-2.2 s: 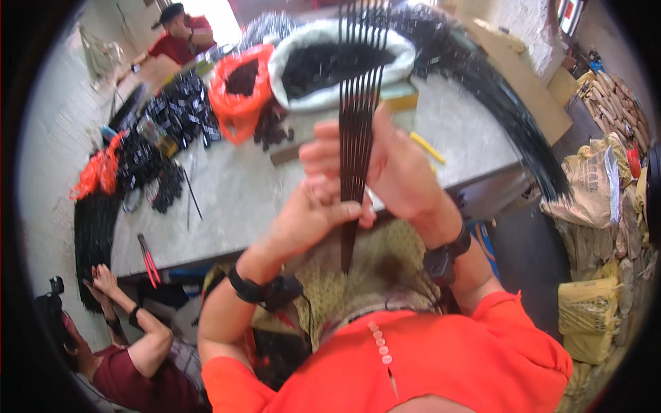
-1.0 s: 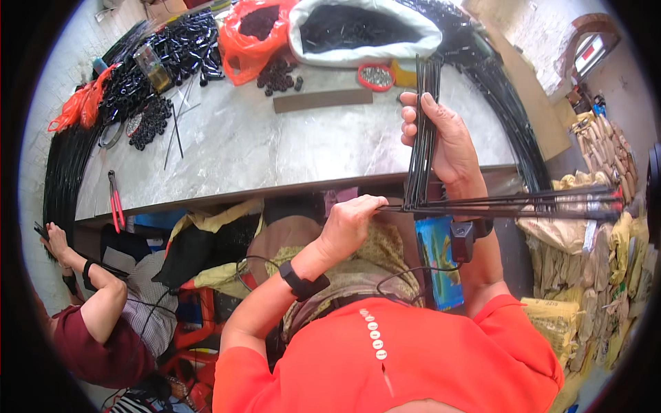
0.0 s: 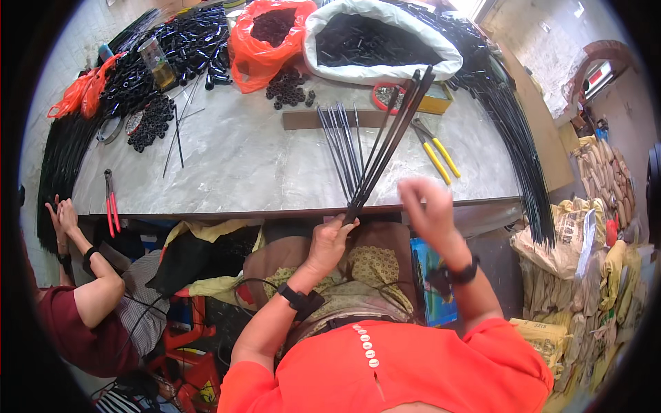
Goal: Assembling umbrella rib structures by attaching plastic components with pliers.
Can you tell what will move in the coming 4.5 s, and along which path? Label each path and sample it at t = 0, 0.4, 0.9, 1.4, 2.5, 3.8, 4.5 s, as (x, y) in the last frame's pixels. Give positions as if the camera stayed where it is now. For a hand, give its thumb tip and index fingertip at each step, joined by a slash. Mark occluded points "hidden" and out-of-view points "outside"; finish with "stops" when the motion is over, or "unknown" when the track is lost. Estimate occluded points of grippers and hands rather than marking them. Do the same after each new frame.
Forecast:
bundle of black hinged umbrella ribs: (357, 200) (353, 202) (347, 199) (348, 205) (343, 194) (349, 191) (332, 182)
left hand: (349, 224)/(355, 219) (349, 223)/(353, 217) (344, 223)/(348, 219) (338, 225)/(344, 220) (327, 198)/(327, 178) (368, 164)/(378, 149) (346, 158)/(353, 153)
right hand: (400, 191)/(403, 183) (403, 247)/(407, 239) (435, 222)/(436, 205) (344, 229)/(341, 198) (330, 219)/(338, 205) (330, 221)/(340, 204) (324, 232)/(333, 198)

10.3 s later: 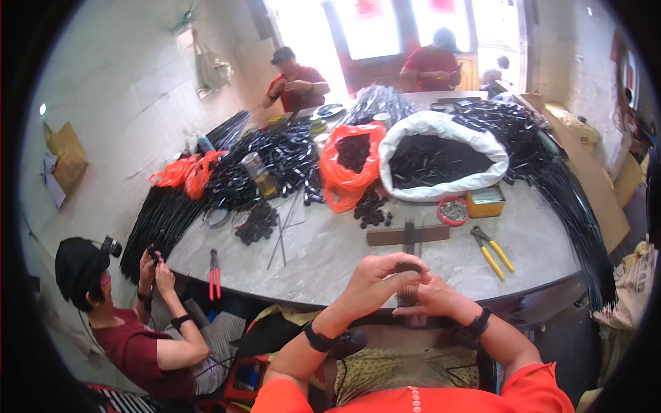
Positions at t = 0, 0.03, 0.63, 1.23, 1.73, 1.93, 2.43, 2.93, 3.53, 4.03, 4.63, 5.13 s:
bundle of black hinged umbrella ribs: (409, 296) (408, 295) (399, 290) (396, 284) (394, 292) (393, 295) (416, 287) (398, 297) (420, 297) (426, 288) (427, 288) (407, 302)
left hand: (414, 275)/(422, 268) (412, 274)/(420, 268) (404, 270)/(410, 264) (401, 262)/(406, 255) (396, 271)/(397, 265) (394, 277)/(397, 273) (398, 278)/(395, 276) (399, 276)/(396, 269) (397, 278)/(398, 272) (405, 277)/(407, 270) (402, 276)/(403, 265) (397, 275)/(400, 262)
right hand: (398, 312)/(412, 293) (397, 312)/(412, 293) (392, 311)/(402, 294) (390, 307)/(400, 287) (391, 312)/(397, 293) (392, 315)/(400, 297) unknown

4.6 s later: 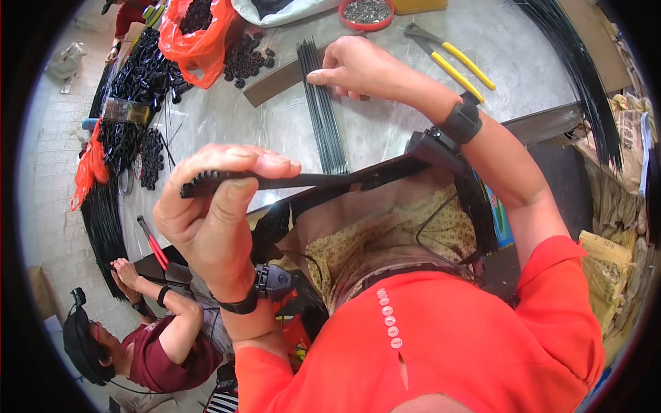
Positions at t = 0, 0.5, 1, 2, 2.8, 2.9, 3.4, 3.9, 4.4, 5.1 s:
left hand: (246, 183)/(247, 153) (242, 182)/(238, 150) (238, 173)/(235, 142) (243, 178)/(239, 150) (238, 188)/(234, 155) (242, 188)/(238, 155) (253, 178)/(254, 162) (275, 162)/(281, 140) (279, 154)/(284, 132) (251, 152)/(251, 133)
right hand: (314, 80)/(336, 79) (297, 90)/(329, 92) (296, 87)/(325, 88) (309, 93)/(305, 80) (303, 87)/(311, 84) (303, 75)/(308, 67) (293, 108)/(295, 90) (304, 130)/(310, 118) (314, 128)/(309, 120) (351, 199)/(318, 157)

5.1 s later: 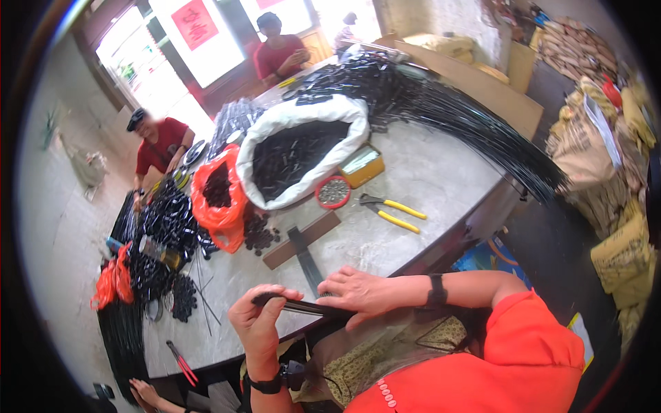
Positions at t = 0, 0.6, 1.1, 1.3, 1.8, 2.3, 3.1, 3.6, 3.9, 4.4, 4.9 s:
bundle of black hinged umbrella ribs: (318, 308) (308, 314) (310, 313) (310, 313) (309, 312) (309, 311) (328, 303) (323, 285) stops
left hand: (281, 298)/(280, 288) (273, 304)/(269, 294) (268, 298)/(268, 290) (268, 299)/(269, 290) (273, 298)/(273, 288) (284, 300)/(283, 292) (275, 298)/(270, 287) (280, 300)/(274, 294) (282, 301)/(276, 292) (279, 301)/(272, 291) (277, 295)/(274, 289)
right hand: (350, 325)/(321, 301) (328, 326)/(320, 305) (324, 327)/(319, 307) (325, 327)/(320, 307) (328, 327)/(321, 306) (330, 326)/(320, 305) (354, 305)/(335, 280) (359, 194)/(361, 190) (349, 170)/(352, 166) (360, 156)/(360, 155) (357, 152)/(359, 151)

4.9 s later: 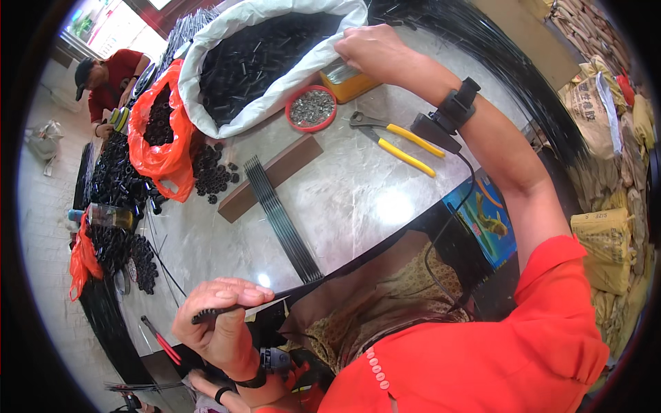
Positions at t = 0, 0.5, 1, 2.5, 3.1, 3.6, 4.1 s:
bundle of black hinged umbrella ribs: (308, 275) (276, 311) (282, 319) (284, 321) (286, 321) (283, 321) hidden
thin metal wire pin: hidden hidden (250, 259) (246, 272) stops
left hand: (239, 308)/(231, 295) (255, 295)/(251, 276) (242, 283)/(242, 255) stops
right hand: (350, 56)/(352, 54) (340, 59)/(340, 54) (287, 261)/(285, 253) (287, 268)/(278, 265) (280, 269)/(270, 265) stops

